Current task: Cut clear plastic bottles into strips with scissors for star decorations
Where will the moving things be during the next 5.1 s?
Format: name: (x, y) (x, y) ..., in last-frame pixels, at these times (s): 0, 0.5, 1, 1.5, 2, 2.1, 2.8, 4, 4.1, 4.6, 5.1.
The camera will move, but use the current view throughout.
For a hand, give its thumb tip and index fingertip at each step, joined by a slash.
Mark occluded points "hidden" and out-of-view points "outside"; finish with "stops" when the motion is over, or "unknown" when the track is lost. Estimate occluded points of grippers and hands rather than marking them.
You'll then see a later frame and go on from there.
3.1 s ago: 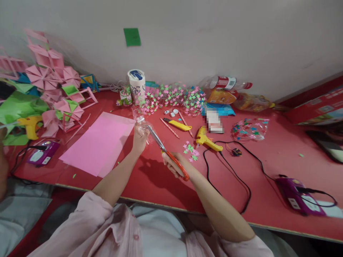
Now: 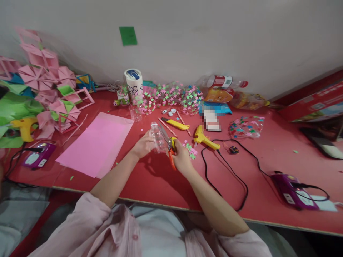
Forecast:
clear plastic bottle top: (158, 138) (158, 139) (146, 133) (135, 127) (136, 127) (138, 127) (138, 127) (140, 128) stops
scissors with red and yellow handles: (170, 146) (172, 144) (165, 146) (166, 149) stops
left hand: (156, 138)/(157, 130) (158, 131)/(159, 132) unknown
right hand: (168, 151)/(173, 149) (167, 148)/(173, 148) (163, 152)/(168, 150) (160, 158)/(173, 160) (157, 156)/(167, 162) (157, 156)/(167, 162) (157, 156)/(166, 163) (155, 155)/(166, 162) stops

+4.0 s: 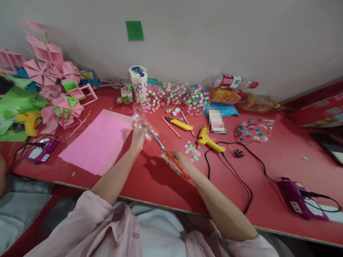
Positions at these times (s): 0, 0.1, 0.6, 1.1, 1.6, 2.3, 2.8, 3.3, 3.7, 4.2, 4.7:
clear plastic bottle top: (143, 127) (143, 127) (144, 126) (145, 127) (144, 127) (147, 128) (148, 128) (148, 127) (148, 127) (144, 126) (155, 134)
scissors with red and yellow handles: (166, 152) (166, 152) (167, 151) (167, 151) (166, 151) (167, 150) (168, 151) (168, 149) (169, 149) (167, 151) (176, 144)
left hand: (146, 128)/(140, 121) (146, 128)/(139, 120) (149, 130)/(142, 120) (150, 131)/(144, 122) (148, 131)/(143, 123) (150, 132)/(146, 124) (152, 132)/(146, 125) unknown
right hand: (158, 155)/(168, 163) (158, 155)/(169, 163) (159, 153)/(168, 162) (159, 153)/(167, 162) (159, 154)/(169, 162) (159, 152)/(168, 162) (160, 151)/(168, 161) (161, 150)/(168, 160) (159, 151)/(169, 160) (160, 154)/(167, 164) (165, 147)/(173, 151)

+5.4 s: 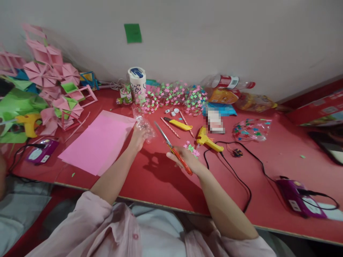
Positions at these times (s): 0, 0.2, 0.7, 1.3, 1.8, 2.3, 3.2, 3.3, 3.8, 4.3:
clear plastic bottle top: (144, 128) (139, 126) (139, 127) (137, 125) (141, 127) (143, 126) (144, 127) (145, 127) (144, 127) (147, 128)
scissors with red and yellow handles: (171, 146) (171, 151) (166, 152) (164, 152) (164, 151) (165, 151) stops
left hand: (150, 130)/(144, 124) (142, 126)/(137, 122) (145, 125)/(138, 122) (143, 125)/(136, 121) (145, 127)/(138, 120) (146, 128)/(139, 121) (150, 131)/(144, 123) (149, 131)/(144, 122) (149, 130)/(144, 123) (151, 130)/(147, 125)
right hand: (164, 155)/(174, 158) (163, 160)/(176, 162) (159, 158)/(169, 163) (157, 157)/(168, 164) (157, 154)/(167, 162) (158, 154)/(166, 163) (160, 152)/(166, 162) stops

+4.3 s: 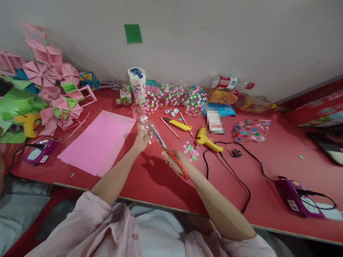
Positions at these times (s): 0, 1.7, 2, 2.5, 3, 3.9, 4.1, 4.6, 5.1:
clear plastic bottle top: (146, 128) hidden (145, 128) (151, 132) (139, 126) stops
right hand: (159, 150)/(167, 161) (159, 153)/(166, 162) (161, 151)/(170, 157) (161, 151)/(171, 156) (162, 158)/(175, 162) (158, 158)/(166, 164) (158, 158)/(166, 164) (157, 156)/(167, 163) (157, 155)/(166, 163)

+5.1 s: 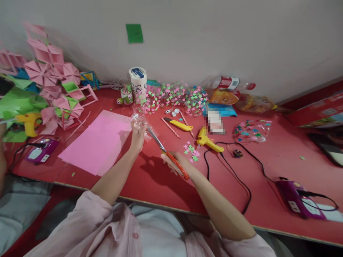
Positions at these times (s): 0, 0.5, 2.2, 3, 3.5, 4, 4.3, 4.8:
clear plastic bottle top: (141, 126) (140, 126) (144, 127) (144, 126) (147, 128) (147, 128) (139, 125) (156, 136)
scissors with red and yellow handles: (166, 152) (165, 151) (166, 151) (167, 150) (170, 150) (169, 150) (166, 150) (173, 143)
left hand: (145, 125)/(138, 118) (144, 124)/(138, 119) (149, 128)/(143, 122) (151, 129)/(145, 123) (153, 132)/(147, 122) (153, 132)/(147, 122) (145, 125)/(137, 117) (160, 135)/(156, 128)
right hand: (158, 155)/(166, 163) (158, 153)/(167, 163) (158, 152)/(166, 162) (160, 151)/(169, 162) (163, 151)/(171, 162) (163, 151)/(170, 163) (161, 154)/(167, 163) (163, 149)/(175, 151)

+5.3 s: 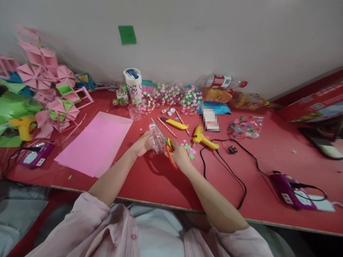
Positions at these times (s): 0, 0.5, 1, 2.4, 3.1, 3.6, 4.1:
clear plastic bottle top: (156, 138) (154, 139) (139, 128) (138, 127) (138, 126) (137, 126) (141, 127)
scissors with red and yellow handles: (167, 144) (163, 144) (169, 145) (164, 150) stops
left hand: (155, 131)/(157, 131) (161, 139)/(156, 134) (143, 125)/(139, 122) (142, 126)/(136, 119) (142, 125)/(136, 119) (141, 125)/(134, 118) (144, 127)/(138, 119)
right hand: (164, 147)/(171, 150) (164, 150)/(166, 149) (162, 155)/(172, 157) (158, 155)/(165, 161) stops

